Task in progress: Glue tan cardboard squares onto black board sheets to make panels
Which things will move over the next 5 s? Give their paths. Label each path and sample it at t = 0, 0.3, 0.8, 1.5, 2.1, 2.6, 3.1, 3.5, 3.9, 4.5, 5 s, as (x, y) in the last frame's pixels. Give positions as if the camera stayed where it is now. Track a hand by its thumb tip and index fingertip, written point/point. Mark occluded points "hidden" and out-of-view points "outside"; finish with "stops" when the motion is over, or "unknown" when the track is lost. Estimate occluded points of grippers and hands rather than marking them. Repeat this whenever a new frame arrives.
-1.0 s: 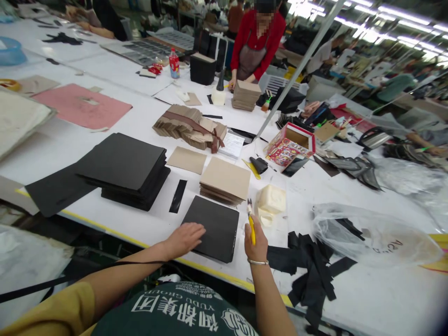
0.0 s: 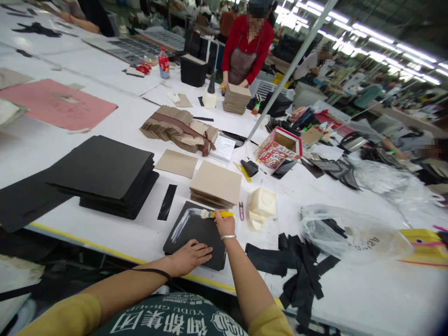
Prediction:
yellow-handled glue brush: (217, 215) (241, 225) (231, 272) (221, 160) (244, 198) (224, 175) (222, 178) (249, 211) (248, 238) (231, 238) (229, 233)
tan cardboard square: (216, 182) (216, 182) (216, 182) (216, 182) (216, 182) (216, 182) (216, 182) (212, 178) (211, 219) (201, 231) (200, 229)
left hand: (202, 263)/(213, 258) (202, 263)/(213, 258) (202, 265)/(209, 255) (223, 206)/(229, 196) (222, 197)/(226, 193) (222, 200)/(226, 200) unknown
right hand: (217, 211)/(215, 214) (238, 221)/(235, 222) (229, 270)/(224, 266) (221, 158)/(219, 162) (241, 197)/(239, 193) (223, 176)/(220, 172) (221, 178)/(216, 177) (245, 207)/(246, 208) (244, 233)/(244, 232) (229, 237)/(227, 235) (228, 236)/(225, 230)

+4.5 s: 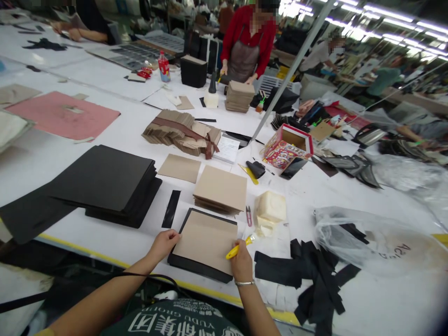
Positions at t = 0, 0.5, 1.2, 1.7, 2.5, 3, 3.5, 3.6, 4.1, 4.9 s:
yellow-handled glue brush: (238, 248) (235, 243) (237, 241) (236, 240) (224, 240) (232, 245) (233, 253) (236, 255) (288, 251) (243, 260)
tan cardboard square: (206, 241) (204, 239) (204, 237) (205, 237) (213, 223) stops
black board sheet: (102, 177) (102, 177) (102, 177) (102, 177) (102, 177) (99, 175) (191, 228) (200, 240) (206, 246) (207, 246)
left hand: (181, 234)/(177, 242) (178, 235)/(177, 240) (181, 234)/(178, 242) (179, 233)/(178, 238) (192, 248)/(196, 232) (61, 171)/(44, 165) (160, 226)/(160, 225) (177, 240)/(173, 241) (195, 246)/(189, 223) (185, 271)/(191, 267)
right hand: (236, 247)/(234, 244) (235, 246)/(232, 239) (236, 247)/(233, 240) (234, 245)/(231, 239) (222, 244)/(219, 232) (221, 245)/(226, 235) (225, 248)/(230, 245) (230, 249)/(233, 248) (290, 248)/(282, 245) (241, 257)/(241, 249)

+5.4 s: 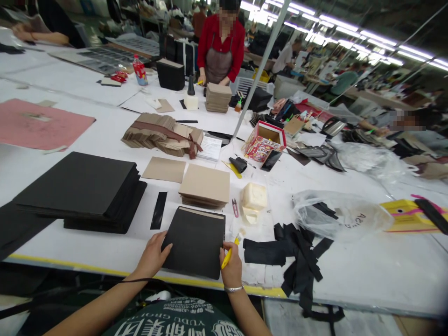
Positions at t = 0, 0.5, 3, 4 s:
yellow-handled glue brush: (231, 251) (241, 239) (259, 269) (255, 263)
black board sheet: (194, 242) (190, 257) stops
left hand: (170, 243)/(168, 232) (181, 249)/(186, 233) (193, 261)/(196, 240) (188, 253)/(194, 238)
right hand: (223, 250)/(225, 245) (240, 235)/(236, 234) (256, 272)/(254, 267) (251, 268)/(249, 262)

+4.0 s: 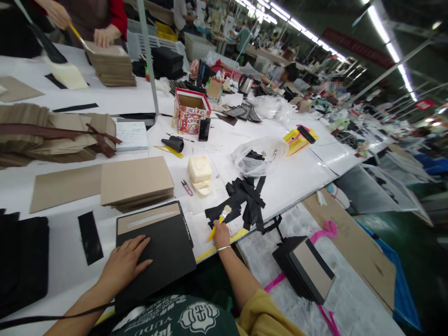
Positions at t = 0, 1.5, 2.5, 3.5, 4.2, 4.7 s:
yellow-handled glue brush: (218, 223) (192, 248) (135, 236) (173, 232) (179, 217) (178, 200)
black fabric strip: hidden (168, 259) (134, 236) (144, 233) (146, 227) (144, 215)
right hand: (216, 228)/(213, 225) (178, 249)/(183, 244) (129, 232)/(132, 235) (169, 235)/(167, 232) (173, 220)/(172, 213) (169, 204)/(173, 198)

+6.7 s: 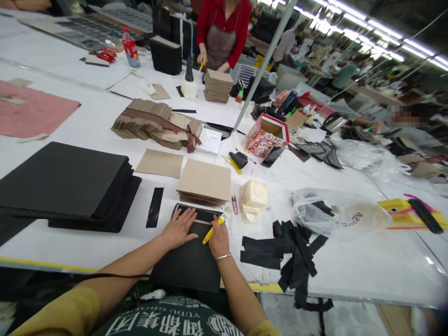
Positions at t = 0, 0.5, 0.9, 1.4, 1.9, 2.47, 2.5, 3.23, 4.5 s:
yellow-handled glue brush: (214, 230) (229, 233) (227, 243) (227, 244) (223, 251) (226, 256) (226, 256) (227, 243) (224, 239)
black board sheet: (188, 257) (188, 254) (192, 260) (189, 267) (187, 271) (187, 274) (187, 274) (193, 257) (194, 225)
black fabric strip: (201, 215) (201, 215) (199, 221) (197, 224) hidden hidden hidden hidden hidden
stack of glued black panels: (193, 240) (192, 243) (194, 248) (191, 253) (190, 257) (190, 259) (190, 259) (194, 248) (194, 231)
left hand: (196, 234)/(198, 215) (176, 223)/(173, 216) (174, 236)/(171, 224) (177, 236)/(172, 226) (172, 247)/(167, 238) (171, 252)/(169, 240) (171, 252)/(168, 240) (178, 240)/(175, 231) (179, 226)/(175, 226)
right hand: (215, 230)/(210, 223) (223, 231)/(226, 228) (220, 242)/(224, 235) (218, 242)/(222, 236) (215, 249)/(221, 243) (216, 253)/(223, 247) (216, 253)/(223, 246) (218, 240)/(229, 232) (214, 238)/(226, 227)

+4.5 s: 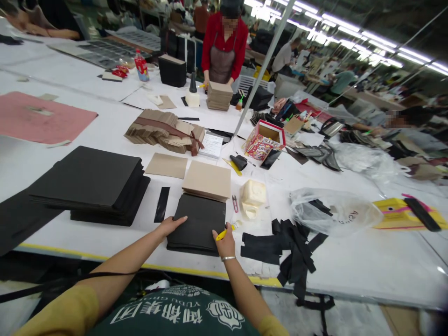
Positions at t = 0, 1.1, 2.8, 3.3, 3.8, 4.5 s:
yellow-handled glue brush: (225, 232) (220, 245) (267, 219) (261, 223) (267, 218) hidden
black board sheet: (198, 221) (190, 239) (196, 239) stops
stack of glued black panels: (197, 227) (189, 246) (195, 243) stops
left hand: (185, 219)/(181, 220) (180, 228)/(176, 225) unknown
right hand: (216, 231)/(227, 222) (212, 244)/(221, 234) (266, 217)/(263, 218) (260, 222)/(258, 221) (269, 214)/(263, 219) unknown

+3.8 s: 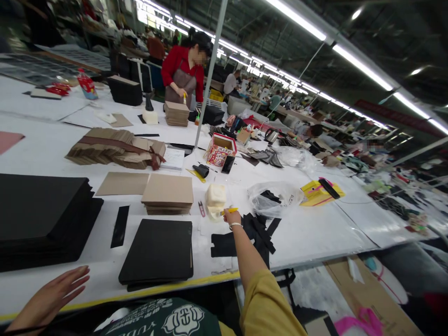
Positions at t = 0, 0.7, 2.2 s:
yellow-handled glue brush: (226, 212) hidden (159, 169)
left hand: (79, 267)/(83, 269) (142, 213)/(148, 204) (173, 213)/(176, 197)

